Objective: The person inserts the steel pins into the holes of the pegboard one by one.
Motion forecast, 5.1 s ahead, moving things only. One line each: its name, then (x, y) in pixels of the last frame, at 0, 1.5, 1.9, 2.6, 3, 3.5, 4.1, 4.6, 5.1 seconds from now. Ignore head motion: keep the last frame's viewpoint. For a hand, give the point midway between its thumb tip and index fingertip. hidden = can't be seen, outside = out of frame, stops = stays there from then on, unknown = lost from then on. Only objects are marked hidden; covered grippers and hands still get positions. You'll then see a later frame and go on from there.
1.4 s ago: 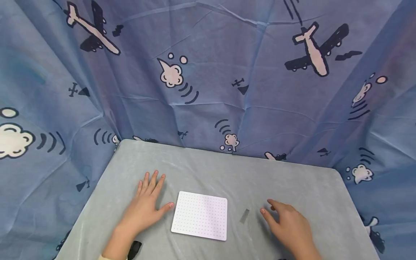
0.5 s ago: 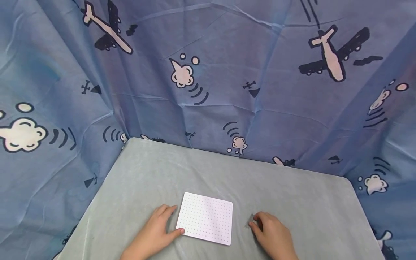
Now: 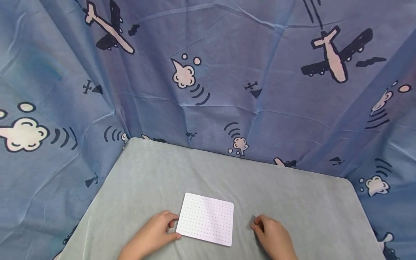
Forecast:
thin steel pin: hidden (257, 216) (246, 209) (219, 210) (216, 209) stops
right hand: (259, 225) (266, 215) (250, 208) (226, 209) (223, 209) (223, 208) (221, 209) (221, 206) (237, 204)

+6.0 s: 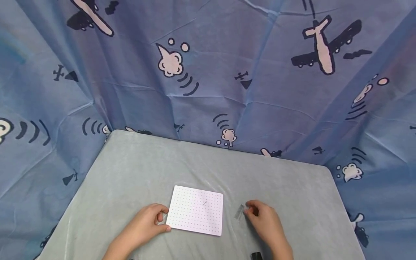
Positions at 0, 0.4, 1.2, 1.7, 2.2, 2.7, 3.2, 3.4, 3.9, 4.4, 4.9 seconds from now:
thin steel pin: hidden hidden hidden hidden (237, 214) (242, 209) (244, 202) (237, 204) (219, 207) (211, 209) (210, 208)
right hand: (252, 207) (250, 209) (247, 209) (244, 212) (244, 214) (251, 208) (252, 202) (245, 201) (228, 205) (220, 208) (218, 208)

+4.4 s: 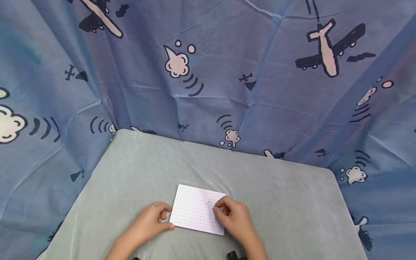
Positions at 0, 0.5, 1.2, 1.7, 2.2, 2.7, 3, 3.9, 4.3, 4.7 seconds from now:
right hand: (223, 208) (221, 208) (221, 207) (221, 210) (245, 205) (248, 214) (247, 216) (250, 213) (250, 214) (243, 211)

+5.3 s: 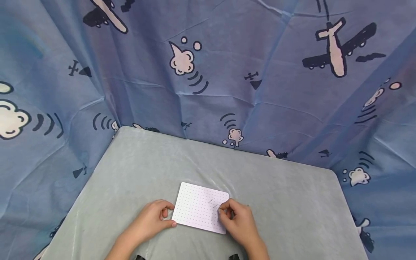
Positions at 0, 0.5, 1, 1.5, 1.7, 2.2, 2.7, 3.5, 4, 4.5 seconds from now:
right hand: (228, 211) (227, 212) (226, 212) (226, 212) (226, 212) (226, 212) (236, 206) (252, 213) stops

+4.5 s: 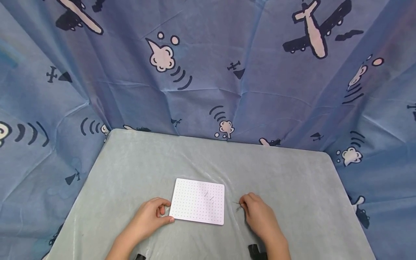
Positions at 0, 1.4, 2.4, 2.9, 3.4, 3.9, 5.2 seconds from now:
thin steel pin: (239, 204) (241, 193) (217, 199) stops
right hand: (248, 205) (248, 192) (225, 199) (224, 200) (224, 201) (224, 201) (250, 204)

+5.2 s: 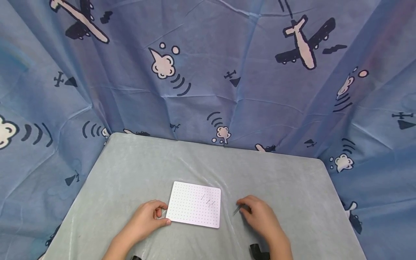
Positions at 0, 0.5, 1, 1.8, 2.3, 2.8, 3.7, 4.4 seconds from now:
thin steel pin: (237, 209) (238, 211) (237, 211) (240, 204) (236, 202) (226, 203) (212, 210) (211, 208)
right hand: (246, 207) (245, 211) (246, 210) (248, 202) (246, 202) (235, 203) (221, 209) (220, 210)

